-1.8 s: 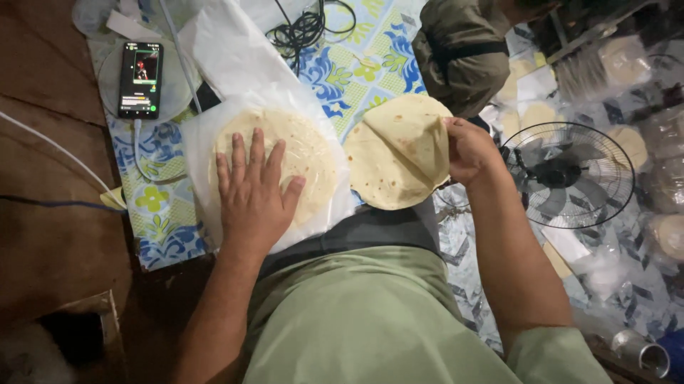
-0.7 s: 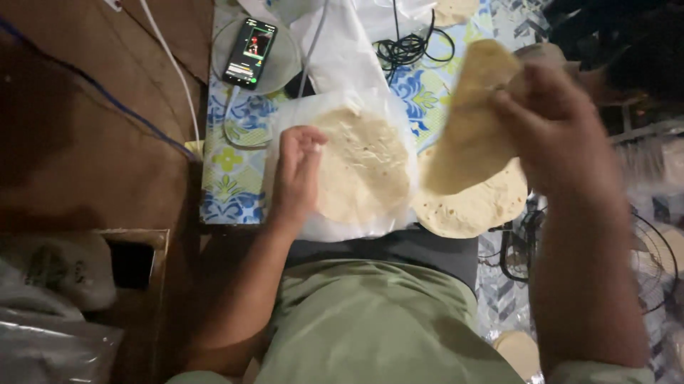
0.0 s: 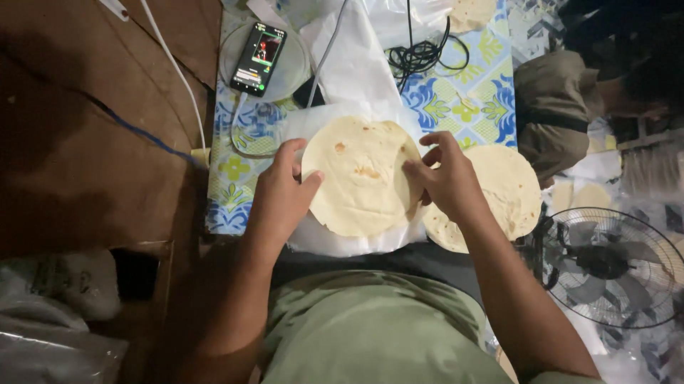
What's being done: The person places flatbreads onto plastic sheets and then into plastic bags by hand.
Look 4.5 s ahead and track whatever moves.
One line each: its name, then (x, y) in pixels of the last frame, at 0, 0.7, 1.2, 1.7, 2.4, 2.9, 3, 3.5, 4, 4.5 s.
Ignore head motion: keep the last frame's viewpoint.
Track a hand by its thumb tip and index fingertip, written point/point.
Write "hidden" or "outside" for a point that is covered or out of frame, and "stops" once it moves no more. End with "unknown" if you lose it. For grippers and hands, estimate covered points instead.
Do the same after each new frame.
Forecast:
translucent plastic sheet: hidden hidden hidden (355, 61) (370, 53) (392, 42) (391, 46) (560, 86) (663, 145) (498, 172)
translucent plastic sheet: hidden hidden hidden hidden hidden hidden hidden (394, 65) (373, 74) (373, 76)
left hand: (320, 175)/(301, 144) (321, 176)/(309, 150) (371, 183)/(360, 143) (371, 183)/(361, 143) (359, 183)/(353, 149) (388, 129)/(390, 100) (396, 104)/(402, 102) (346, 70)/(349, 65) (338, 77)/(328, 59) (339, 82)/(337, 76)
right hand: (406, 164)/(417, 147) (405, 187)/(413, 162) (399, 195)/(395, 175) (370, 99)/(381, 88) (414, 61)/(420, 58) (459, 53)/(460, 52) (423, 97)/(433, 91) (615, 101)/(615, 111) outside/(651, 135) (572, 141)/(567, 147)

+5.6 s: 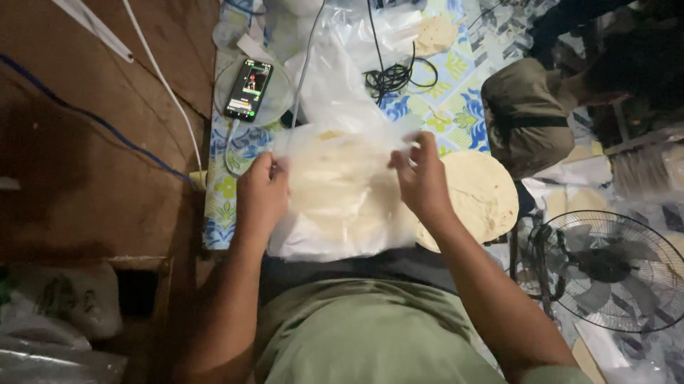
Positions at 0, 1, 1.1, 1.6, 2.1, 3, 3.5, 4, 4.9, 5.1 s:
round flatbread: (472, 198) (472, 198) (472, 198) (472, 198) (472, 198) (490, 186) (529, 168) (338, 178) (346, 180) (346, 180)
translucent plastic sheet: (340, 85) (340, 85) (340, 85) (340, 85) (340, 85) (340, 85) (340, 85) (340, 85) (416, 68) (381, 121)
left hand: (286, 166)/(283, 170) (277, 165)/(271, 164) (280, 164)/(272, 169) (343, 163)/(334, 137) (364, 180)/(355, 141) (352, 175)/(354, 150) (335, 183)/(341, 174) (289, 169)/(288, 169) (344, 171)/(335, 145) (340, 159)/(334, 110)
right hand: (397, 153)/(408, 140) (401, 165)/(386, 147) (391, 154)/(380, 140) (394, 153)/(382, 137) (424, 249)/(433, 215) (526, 195)/(512, 192) (579, 144)/(564, 160) (372, 154)/(372, 141) (471, 52)/(456, 56) (433, 98)/(413, 85)

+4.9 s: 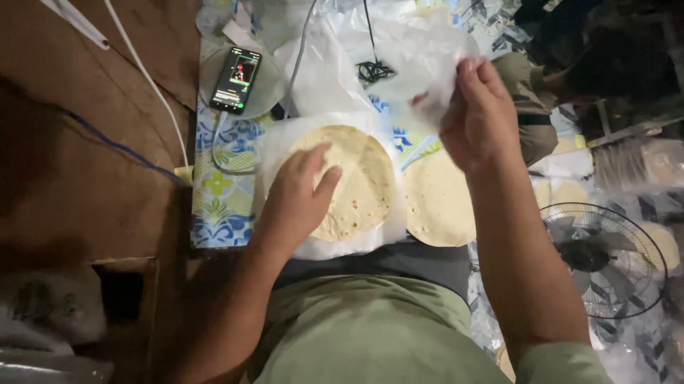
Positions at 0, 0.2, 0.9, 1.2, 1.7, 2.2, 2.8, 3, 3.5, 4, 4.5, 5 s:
round flatbread: (440, 201) (440, 201) (440, 201) (440, 201) (440, 201) (440, 201) (440, 201) (508, 184) (540, 184) (373, 190) (336, 185) (341, 176)
translucent plastic sheet: (411, 69) (376, 122) (322, 153) (329, 171) (329, 175) (329, 183) (335, 178) (335, 178) (335, 178) (335, 178) hidden hidden
left hand: (339, 173)/(330, 146) (338, 162)/(331, 111) (307, 172)/(291, 157) (285, 179)/(249, 152) (275, 213)/(275, 186) (271, 218)/(258, 179) (377, 185)/(370, 147) (375, 185)/(368, 146) (362, 184)/(347, 155) (308, 169)/(301, 156) (290, 181)/(282, 162) (295, 176)/(290, 158)
right hand: (469, 56)/(453, 59) (431, 102)/(411, 88) (358, 145)/(384, 119) (366, 131)/(371, 107) (371, 146)/(396, 105) (422, 159)/(431, 151) (418, 239)/(428, 223) (425, 231)/(427, 222) (578, 181)/(583, 183) (453, 132)/(451, 129) (372, 175)/(381, 145) (385, 201)/(401, 179)

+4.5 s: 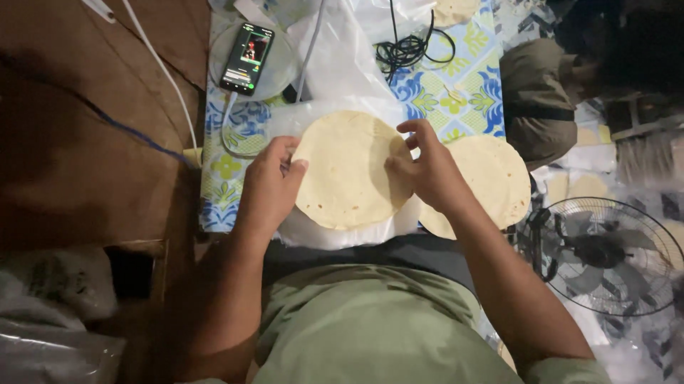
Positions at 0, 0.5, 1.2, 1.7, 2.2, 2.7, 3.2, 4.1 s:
translucent plastic sheet: (342, 64) (342, 64) (351, 51) (363, 77) (342, 122) (341, 163) (342, 163) (347, 162)
left hand: (304, 163)/(297, 143) (310, 158)/(306, 139) (381, 187)/(372, 139) (355, 101)/(362, 97) (294, 160)/(301, 158) (288, 221)/(291, 223) (287, 214)/(291, 217) (394, 172)/(389, 134)
right hand: (389, 161)/(400, 130) (402, 188)/(420, 167) (384, 54)/(388, 58) (400, 110)/(421, 116) (407, 150)/(399, 130) (408, 215)/(391, 193) (322, 212)/(310, 159) (441, 233)/(447, 216)

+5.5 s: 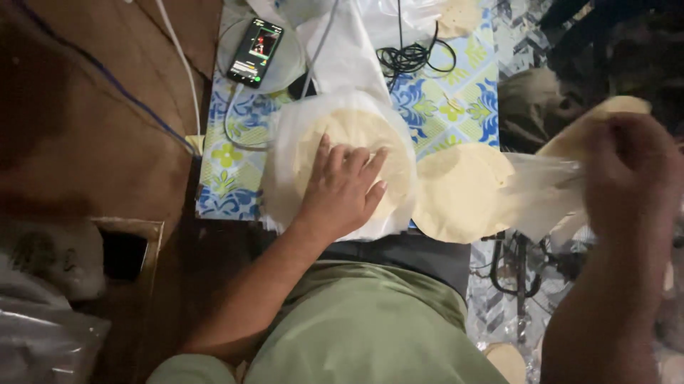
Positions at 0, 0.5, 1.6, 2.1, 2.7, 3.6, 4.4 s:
round flatbread: (588, 130) (343, 154) (349, 164) stops
round flatbread: (460, 194) (460, 194) (460, 194) (460, 194) (460, 194) (460, 194) (476, 188)
translucent plastic sheet: (543, 195) (386, 191) (376, 140) (356, 139) (347, 154) (357, 167) (357, 167)
left hand: (384, 187)/(380, 150) (274, 131)/(305, 141) (333, 166)/(295, 119) (301, 156)/(303, 152) (293, 163)/(270, 146) (291, 160)/(288, 126) (393, 180)/(387, 140)
right hand: (603, 120)/(599, 117) (402, 145)/(400, 142) (442, 142)/(410, 146) (409, 143)/(416, 126) (393, 148)/(423, 132) (430, 230)/(438, 218) (484, 193)/(486, 193)

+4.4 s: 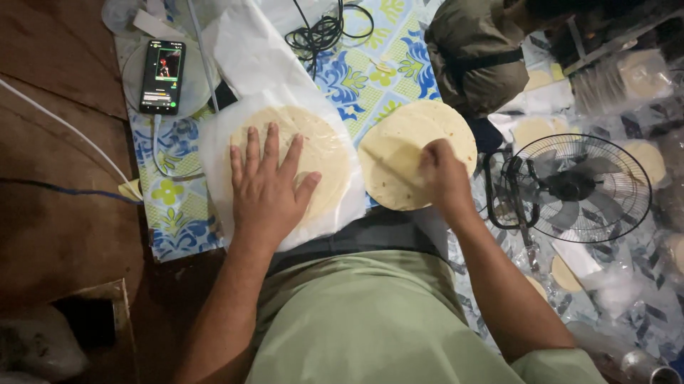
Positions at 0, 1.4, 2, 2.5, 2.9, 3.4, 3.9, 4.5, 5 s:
round flatbread: (404, 156) (284, 163) (284, 172) stops
translucent plastic sheet: (256, 55) (256, 55) (242, 57) (246, 36) (290, 39) (273, 136) (274, 170) (277, 178) (270, 183)
left hand: (318, 176)/(298, 137) (227, 188)/(216, 168) (305, 177)/(281, 141) (300, 179)/(278, 145) (217, 138)/(247, 122) (239, 183)/(234, 172) (232, 215)/(233, 207) (238, 231)/(223, 215) (237, 234)/(228, 222)
right hand: (422, 154)/(425, 152) (320, 143)/(325, 129) (276, 92)/(284, 68) (294, 33)/(297, 37) (357, 58)/(338, 38) (346, 132)/(345, 123) (335, 178)/(343, 166) (340, 172)/(341, 151) (301, 188)/(282, 155)

